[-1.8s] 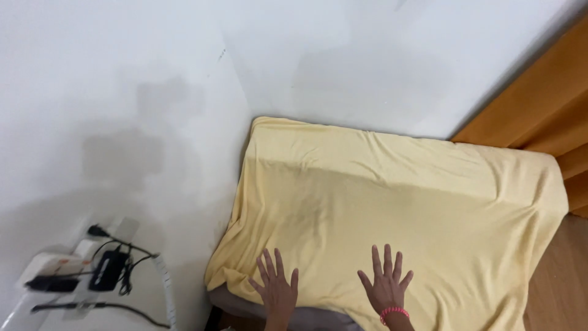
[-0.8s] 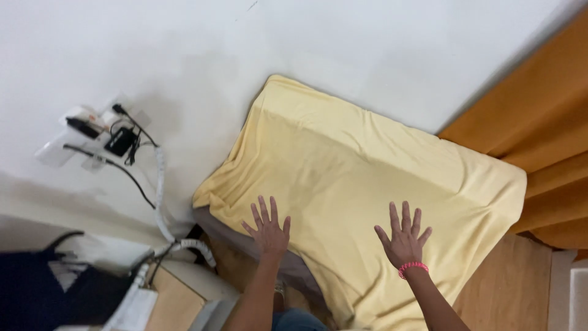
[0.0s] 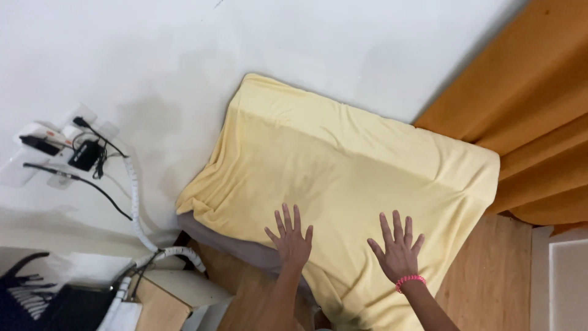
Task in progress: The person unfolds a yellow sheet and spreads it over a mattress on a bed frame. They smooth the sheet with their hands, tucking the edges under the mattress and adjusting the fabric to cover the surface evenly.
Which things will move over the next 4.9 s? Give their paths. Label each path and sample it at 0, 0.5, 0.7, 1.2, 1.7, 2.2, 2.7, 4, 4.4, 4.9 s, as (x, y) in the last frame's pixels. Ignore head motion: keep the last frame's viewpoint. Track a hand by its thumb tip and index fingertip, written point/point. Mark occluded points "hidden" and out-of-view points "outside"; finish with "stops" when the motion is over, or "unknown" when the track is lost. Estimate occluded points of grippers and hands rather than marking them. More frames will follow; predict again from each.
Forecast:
yellow sheet: (340, 193) (340, 193) (340, 193) (340, 193) (340, 193) (340, 193) (340, 193) (331, 188) (331, 191) (322, 184)
left hand: (311, 227)/(294, 206) (327, 230)/(309, 209) (342, 241)/(321, 224) (395, 319)/(370, 305) outside/(353, 326) (340, 306)/(318, 299) (331, 284)/(310, 276) (298, 285)/(297, 286) (302, 278)/(298, 273) (281, 259)/(283, 262)
right hand: (370, 242)/(383, 216) (406, 235)/(422, 208) (418, 238)/(430, 211) (448, 300)/(449, 270) (412, 320)/(410, 292) (372, 303)/(369, 278) (347, 285)/(342, 264) (306, 273)/(305, 257) (296, 274)/(300, 274) (300, 279)/(302, 278)

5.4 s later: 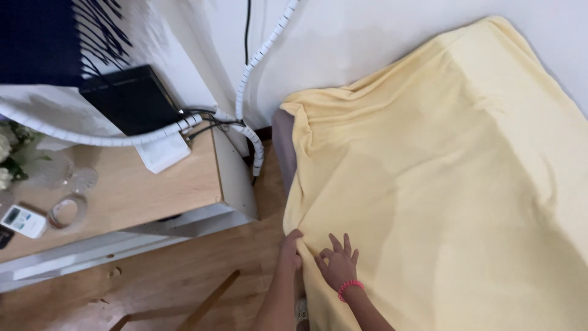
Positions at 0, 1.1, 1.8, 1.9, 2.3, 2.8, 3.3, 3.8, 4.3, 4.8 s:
yellow sheet: (432, 207) (433, 193) (420, 162) (418, 158) (420, 161) (418, 153) (420, 150) (414, 141) (414, 145) (414, 132)
left hand: (301, 232)/(304, 228) (286, 201)/(272, 202) (305, 159)/(299, 150) (306, 151)/(302, 145) (295, 151)/(292, 154) (292, 142)/(279, 133) (284, 116)/(283, 116) (282, 121)/(261, 112) (303, 145)/(293, 152) (293, 127)/(285, 121)
right hand: (315, 260)/(321, 262) (327, 215)/(338, 206) (321, 152)/(331, 136) (320, 149)/(328, 134) (318, 147)/(327, 134) (325, 148)/(336, 135) (327, 152)/(337, 140) (324, 152)/(334, 139) (319, 163)/(327, 143) (323, 164)/(328, 148)

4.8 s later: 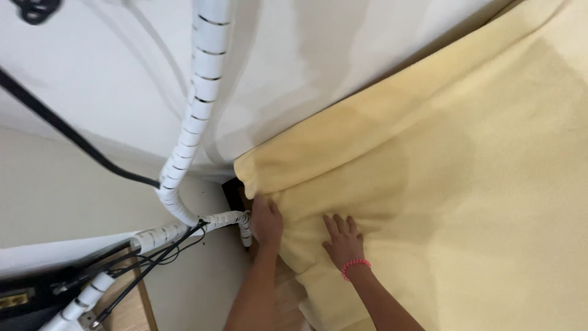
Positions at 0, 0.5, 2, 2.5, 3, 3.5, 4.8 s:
yellow sheet: (469, 216) (473, 227) (470, 254) (470, 254) (470, 254) (470, 254) outside
left hand: (271, 200)/(256, 192) (251, 171)/(242, 168) (364, 316)/(338, 277) outside outside outside outside
right hand: (324, 246)/(326, 219) (330, 253)/(326, 235) outside outside outside outside outside

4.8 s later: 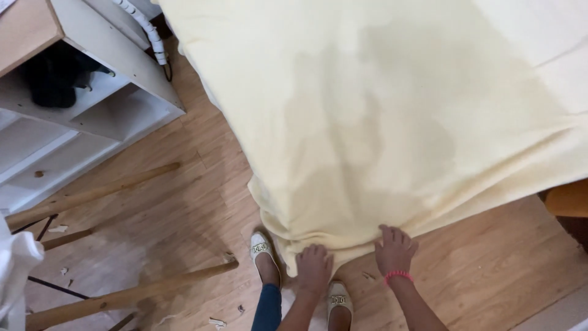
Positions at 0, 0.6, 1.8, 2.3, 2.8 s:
yellow sheet: (377, 78) (392, 83) (392, 83) (413, 37) outside
left hand: (332, 257)/(324, 250) (347, 259)/(348, 254) (568, 225)/(561, 200) outside outside
right hand: (375, 244)/(380, 227) (374, 251)/(372, 226) outside outside outside

